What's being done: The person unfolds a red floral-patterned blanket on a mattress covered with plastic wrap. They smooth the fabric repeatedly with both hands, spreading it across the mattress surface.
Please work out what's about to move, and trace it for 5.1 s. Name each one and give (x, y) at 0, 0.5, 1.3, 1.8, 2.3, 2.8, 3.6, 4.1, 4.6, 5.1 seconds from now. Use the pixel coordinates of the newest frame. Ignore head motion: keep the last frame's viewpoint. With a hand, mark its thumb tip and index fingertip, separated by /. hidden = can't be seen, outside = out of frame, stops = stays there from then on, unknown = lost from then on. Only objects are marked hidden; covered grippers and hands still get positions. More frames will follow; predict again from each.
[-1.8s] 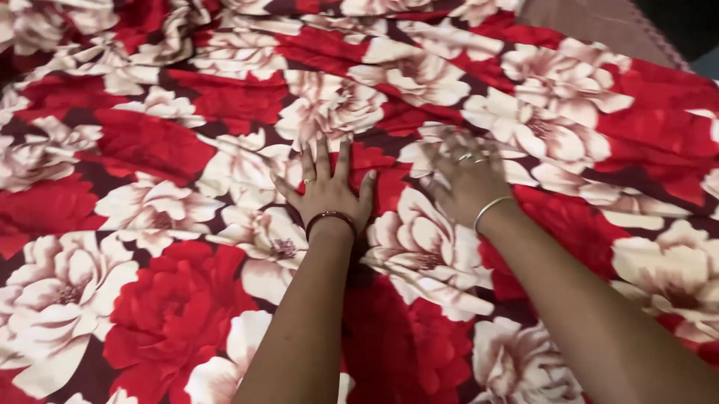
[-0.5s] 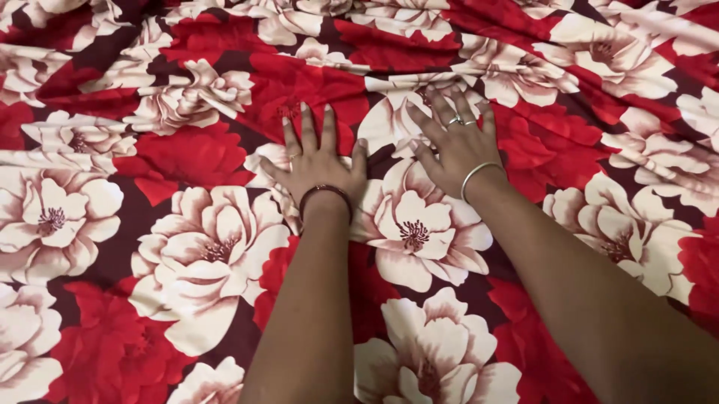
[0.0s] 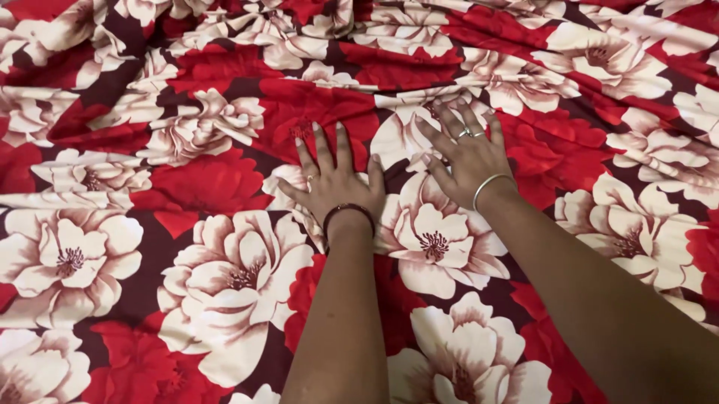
red floral blanket: (365, 202) (365, 202) (365, 202) (365, 202) (328, 243) (269, 246) (204, 239) (214, 222) (221, 213) (258, 192)
left hand: (372, 160)/(337, 126) (404, 170)/(367, 132) (440, 147)/(405, 108) (402, 204)/(361, 167) (363, 273)/(322, 234) (288, 266)/(244, 229) (228, 266)/(193, 241) (235, 267)/(205, 247) (243, 252)/(209, 232) (270, 225)/(235, 206)
right hand: (428, 159)/(422, 123) (459, 172)/(453, 134) (494, 150)/(489, 113) (457, 198)/(448, 160) (420, 272)/(409, 230) (334, 197)/(333, 175) (243, 109)/(233, 69) (284, 115)/(286, 75) (304, 135)/(304, 87) (338, 141)/(348, 113)

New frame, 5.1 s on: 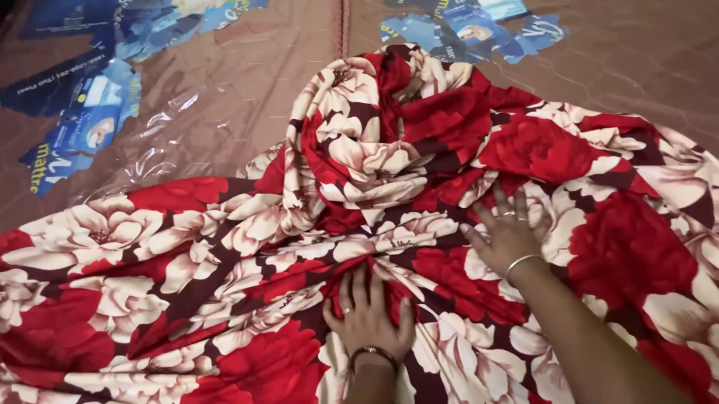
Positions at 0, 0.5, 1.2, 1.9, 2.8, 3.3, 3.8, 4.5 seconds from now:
red floral blanket: (388, 258) (381, 250) (388, 238) (388, 222) (431, 221) (428, 221) (432, 225) (438, 226)
left hand: (399, 300)/(368, 270) (291, 195)/(272, 164) (266, 160)/(208, 120) (305, 181)/(253, 153) (419, 153)/(371, 150) (481, 192)/(440, 165) (467, 175)/(435, 155) (471, 178)/(438, 161)
right hand: (469, 226)/(482, 200) (476, 214)/(484, 193) (485, 218)/(495, 188) (491, 213)/(503, 192) (498, 160)/(502, 154) (501, 160)/(504, 155) (508, 197)/(504, 161) (512, 167)/(518, 164)

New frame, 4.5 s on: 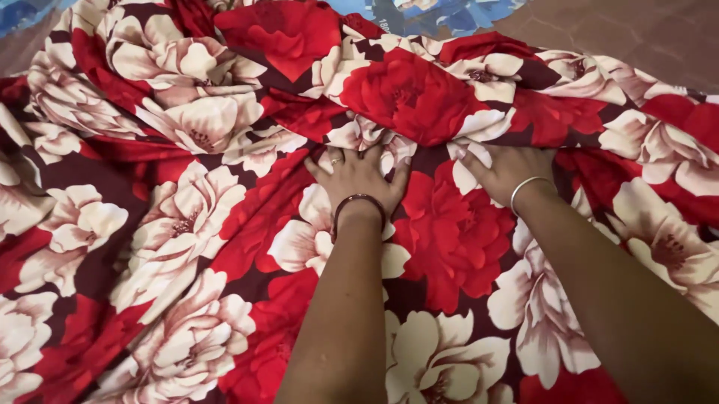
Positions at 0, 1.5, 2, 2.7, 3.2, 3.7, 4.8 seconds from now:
red floral blanket: (371, 213) (340, 202) (340, 214) (360, 219) (381, 218) (388, 219) (432, 208)
left hand: (405, 165)/(375, 139) (366, 153)/(343, 164) (368, 167)/(339, 179) (387, 181)/(358, 198) (397, 185)/(366, 191) (396, 192)/(365, 201) (450, 100)/(437, 47)
right hand: (459, 156)/(474, 153) (446, 159)/(468, 160) (448, 197)/(466, 172) (474, 193)/(493, 173) (494, 195)/(509, 177) (595, 137)/(602, 131) (581, 146)/(610, 112)

